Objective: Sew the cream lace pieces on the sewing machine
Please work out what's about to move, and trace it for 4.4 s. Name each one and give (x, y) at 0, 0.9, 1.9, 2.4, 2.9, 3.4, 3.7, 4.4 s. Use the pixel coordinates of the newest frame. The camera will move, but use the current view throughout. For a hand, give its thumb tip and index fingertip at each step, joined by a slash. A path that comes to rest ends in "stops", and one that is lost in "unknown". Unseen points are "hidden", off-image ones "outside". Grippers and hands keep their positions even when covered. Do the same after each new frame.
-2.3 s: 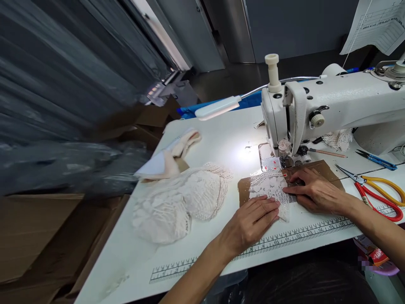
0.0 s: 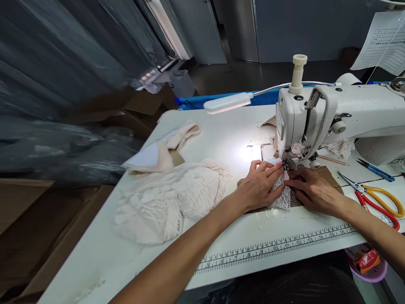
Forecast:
cream fringed lace piece: (278, 186) (281, 184) (274, 175) (281, 174) (279, 173) (277, 168) (276, 170) (277, 173)
left hand: (284, 185)/(286, 171) (284, 185)/(284, 174) (273, 154)/(276, 152) (283, 185)/(281, 187) (282, 178)/(285, 178) (279, 186)/(281, 188) (284, 190)/(287, 191) (283, 190)/(285, 193)
right hand: (295, 188)/(282, 185) (296, 187)/(281, 179) (325, 194)/(313, 184) (331, 188)/(319, 182) (292, 177)/(288, 174) (294, 194)/(286, 196) (297, 199)/(284, 202) (297, 182)/(285, 179)

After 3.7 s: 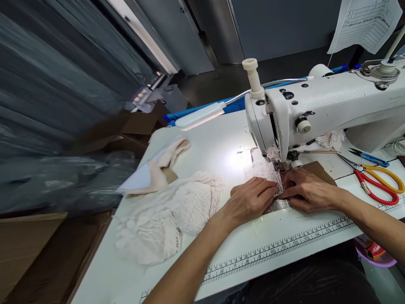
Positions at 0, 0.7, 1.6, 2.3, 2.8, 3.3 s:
cream fringed lace piece: (266, 173) (267, 175) (264, 170) (259, 164) (258, 160) (256, 154)
left hand: (275, 192)/(279, 192) (275, 192)/(277, 195) (275, 203)/(279, 194) (276, 196)/(277, 180) (276, 194)/(276, 173) (277, 194)/(276, 170)
right hand: (290, 199)/(278, 204) (289, 181)/(278, 180) (287, 184)/(277, 181) (287, 181)/(277, 177) (289, 180)/(277, 174) unknown

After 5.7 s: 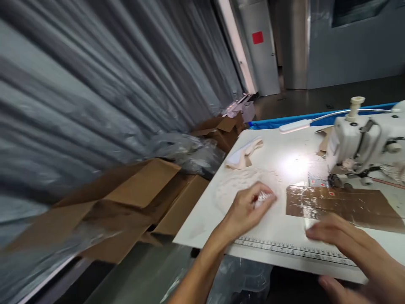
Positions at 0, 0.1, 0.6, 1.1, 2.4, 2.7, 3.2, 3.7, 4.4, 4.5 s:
cream fringed lace piece: (263, 198) (298, 214) (334, 206) (338, 206) (318, 205) (318, 206) (316, 206) (316, 207) (325, 207) (326, 204)
left hand: (272, 198)/(272, 200) (304, 224)/(308, 225) (312, 188)/(315, 182) (325, 211)/(325, 198) (318, 200)/(309, 185) (317, 200)/(308, 185) (317, 199)/(310, 187) (309, 189)/(307, 183) (329, 202)/(329, 190) (329, 199)/(329, 188)
right hand: (320, 274)/(303, 226) (324, 274)/(307, 219) (351, 197)/(350, 202) (350, 195)/(353, 197) (338, 202)/(324, 195) (341, 211)/(325, 206) (341, 213)/(325, 209) (343, 214)/(326, 208) (341, 210)/(327, 203) (340, 207)/(327, 201)

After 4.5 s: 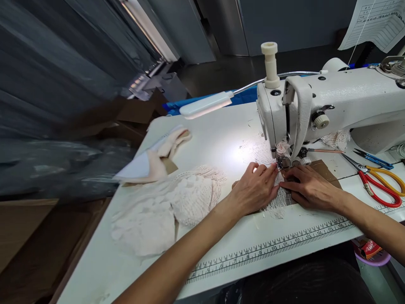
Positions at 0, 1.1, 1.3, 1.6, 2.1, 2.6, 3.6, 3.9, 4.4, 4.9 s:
cream fringed lace piece: (277, 191) (276, 185) (276, 185) (277, 184) (274, 180) (276, 174) (272, 175) (273, 175) (269, 172) (271, 171)
left hand: (279, 185)/(279, 172) (277, 182)/(280, 168) (277, 182)/(280, 168) (280, 183)/(280, 178) (278, 181)/(279, 171) (274, 167)/(275, 161) (276, 185)/(275, 189) (279, 192)/(279, 184) (273, 177)/(276, 178) (279, 187)/(282, 189)
right hand: (290, 190)/(278, 187) (290, 186)/(278, 181) (290, 186)/(278, 182) (290, 186)/(278, 181) (289, 181)/(272, 172) (288, 179)/(277, 175) (283, 188)/(283, 189) (285, 186)/(285, 191) (291, 183)/(278, 177) (293, 191)/(281, 194)

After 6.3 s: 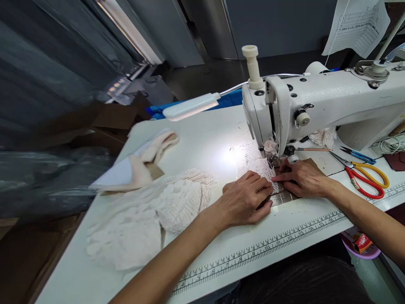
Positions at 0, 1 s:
left hand: (271, 198)/(273, 194) (272, 195)/(272, 178)
right hand: (282, 181)/(271, 183) (280, 179)/(269, 174)

